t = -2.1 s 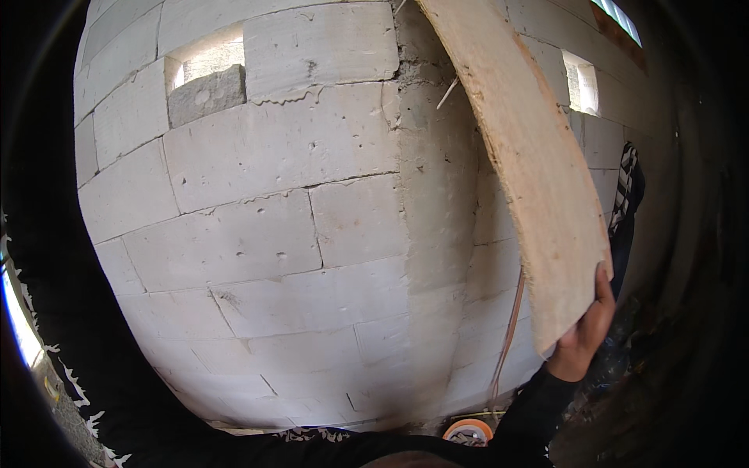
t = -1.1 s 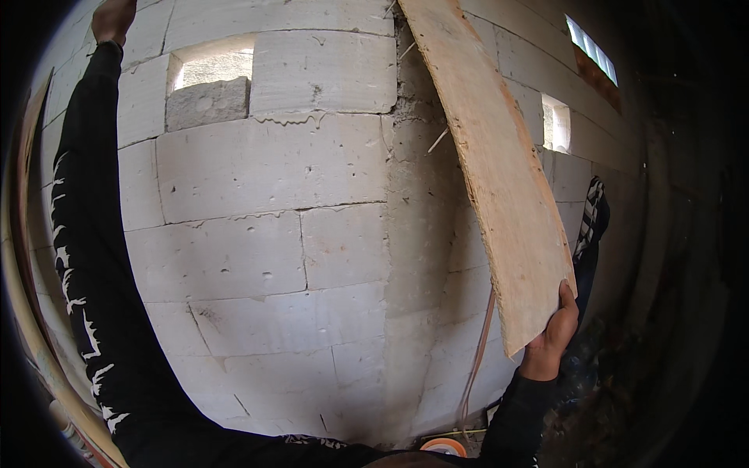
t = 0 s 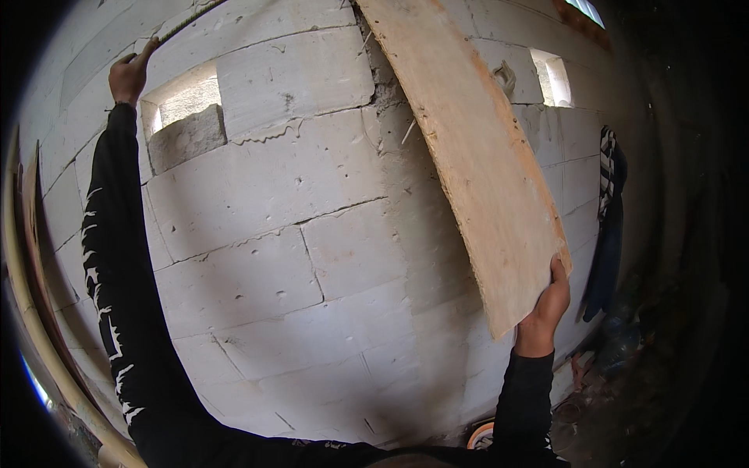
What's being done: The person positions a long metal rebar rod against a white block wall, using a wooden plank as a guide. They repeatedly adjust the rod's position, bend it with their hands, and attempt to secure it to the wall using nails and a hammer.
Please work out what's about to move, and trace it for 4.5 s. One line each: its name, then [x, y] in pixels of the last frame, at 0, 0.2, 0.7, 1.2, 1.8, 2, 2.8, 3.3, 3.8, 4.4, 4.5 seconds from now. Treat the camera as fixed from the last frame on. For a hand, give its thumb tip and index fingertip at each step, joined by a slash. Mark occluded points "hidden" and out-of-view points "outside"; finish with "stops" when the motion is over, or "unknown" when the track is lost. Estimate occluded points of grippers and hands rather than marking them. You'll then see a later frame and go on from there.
long plywood plank: [463, 117] [462, 124] [493, 123] [499, 103] [477, 112] [468, 111] [441, 107] [477, 97] [505, 89] [495, 93] [493, 90]
rebar crowbar with hooked claw: [187, 21] [165, 16] hidden hidden [169, 18] [196, 12] [192, 23] outside [218, 15] [118, 109] [139, 98]
left hand: [156, 44]/[141, 46] [157, 24]/[146, 31] unknown
right hand: [557, 255]/[546, 243] [545, 255]/[535, 247] [596, 248]/[574, 232] [607, 245]/[584, 234] [575, 253]/[556, 240] [576, 254]/[556, 238] [511, 252]/[497, 239] [600, 259]/[580, 235] [633, 258]/[615, 243] [595, 262]/[588, 249] [598, 256]/[580, 245]

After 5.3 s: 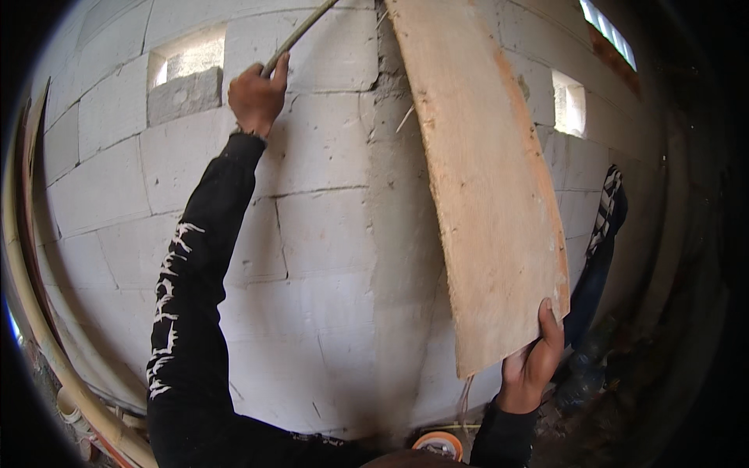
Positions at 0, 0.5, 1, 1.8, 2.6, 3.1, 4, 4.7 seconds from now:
long plywood plank: [477, 123] [459, 116] [513, 118] [447, 106] [431, 281] stops
rebar crowbar with hooked claw: [302, 29] [316, 17] outside [219, 105] [287, 199] [435, 318] [403, 424] outside
left hand: [287, 64]/[267, 90] [289, 52]/[271, 81] outside/[257, 23] [167, 182]/[168, 200] [302, 378]/[292, 378] [210, 350]/[191, 336] [150, 349]/[134, 344] [176, 338]/[152, 325]
right hand: [544, 303]/[540, 282] [521, 290]/[521, 271] [596, 309]/[589, 283] [497, 290]/[494, 277] [248, 316]/[255, 302] [377, 182]/[423, 175] outside outside

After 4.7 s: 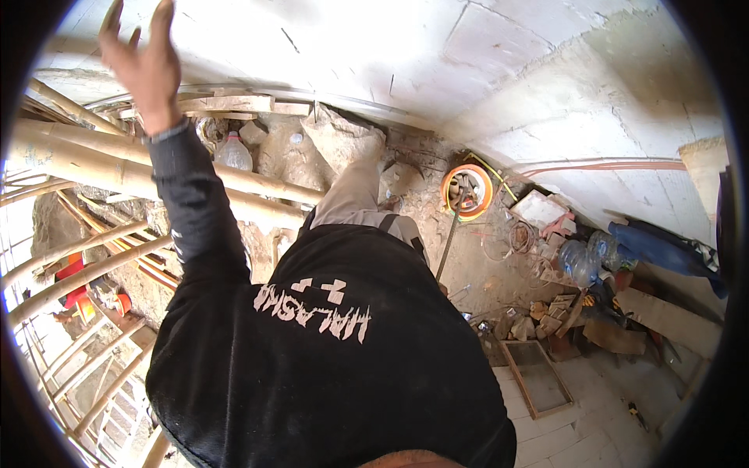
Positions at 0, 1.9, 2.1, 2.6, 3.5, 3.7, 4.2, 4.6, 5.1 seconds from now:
rebar crowbar with hooked claw: [448, 243] [448, 202] [466, 202] [442, 182] [482, 141] [484, 77] [496, 64] [530, 81] [507, 42]
right hand: [429, 275]/[429, 284] [445, 216]/[443, 219] [438, 216]/[434, 225] [446, 142]/[441, 136] [219, 193]/[228, 211] [226, 199]/[234, 218] [230, 183]/[238, 225] stops

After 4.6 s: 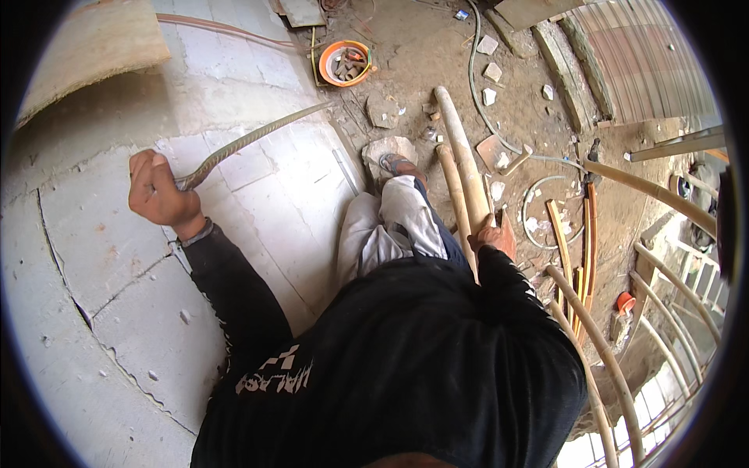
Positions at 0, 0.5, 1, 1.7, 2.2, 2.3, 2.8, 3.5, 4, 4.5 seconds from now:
rebar crowbar with hooked claw: [246, 140] [245, 170] [211, 256] hidden hidden hidden hidden hidden hidden hidden
left hand: [160, 160]/[167, 164] [160, 176]/[165, 182] [88, 259]/[129, 213] unknown
right hand: [470, 239]/[494, 213] [468, 235]/[495, 212] [433, 141]/[449, 120] [312, 166]/[309, 122] [284, 174]/[279, 148] [284, 167]/[279, 142] [290, 151]/[285, 132] [346, 92]/[341, 85] unknown

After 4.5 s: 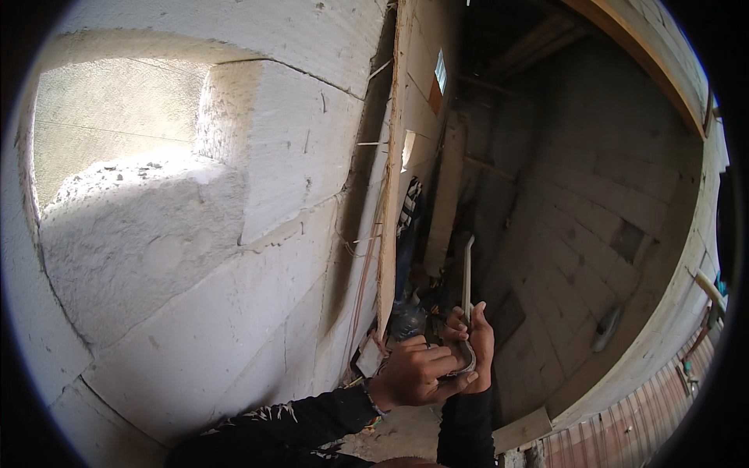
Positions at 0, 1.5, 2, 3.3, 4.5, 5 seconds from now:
rebar crowbar with hooked claw: [467, 298] [434, 72] [376, 30] [441, 106] [422, 150] [416, 137]
left hand: [469, 377]/[444, 373] [278, 239]/[253, 85] unknown
right hand: [481, 303]/[464, 307] [414, 4]/[420, 9] outside [422, 17]/[416, 20] [405, 69]/[401, 78] [412, 110]/[404, 113]

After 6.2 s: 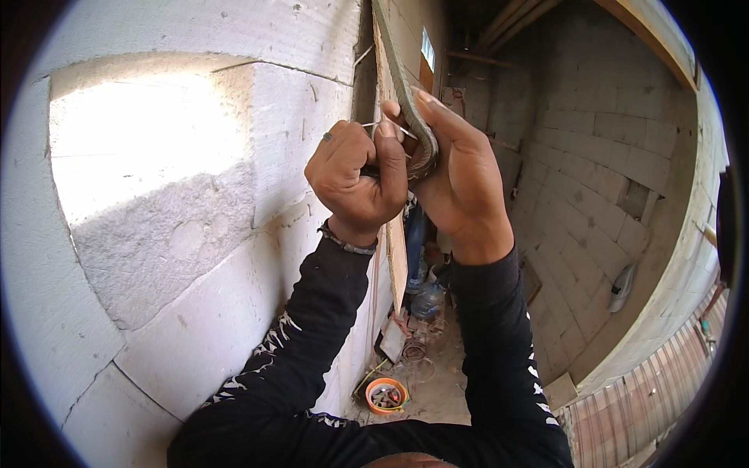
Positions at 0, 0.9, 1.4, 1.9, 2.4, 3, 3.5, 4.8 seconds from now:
long plywood plank: [396, 246] [395, 201] [402, 270] [395, 137] [393, 166] [398, 133] [395, 131] [400, 126]
rebar crowbar with hooked claw: [404, 94] [369, 137] [301, 116] [613, 44] [246, 48] [550, 36] [566, 27] [490, 20]
left hand: [384, 128]/[373, 162] [400, 228]/[384, 206] [411, 230]/[397, 203] [413, 232]/[393, 210] [416, 233]/[395, 211] [425, 235]/[403, 211] [414, 180]/[398, 180] [409, 189]/[401, 184]
right hand: [421, 82]/[405, 92] [336, 98]/[360, 86] [289, 127]/[344, 90] outside/[599, 36] [266, 80]/[334, 54] [586, 68]/[594, 85] [613, 57]/[629, 82] [550, 98]/[561, 109]

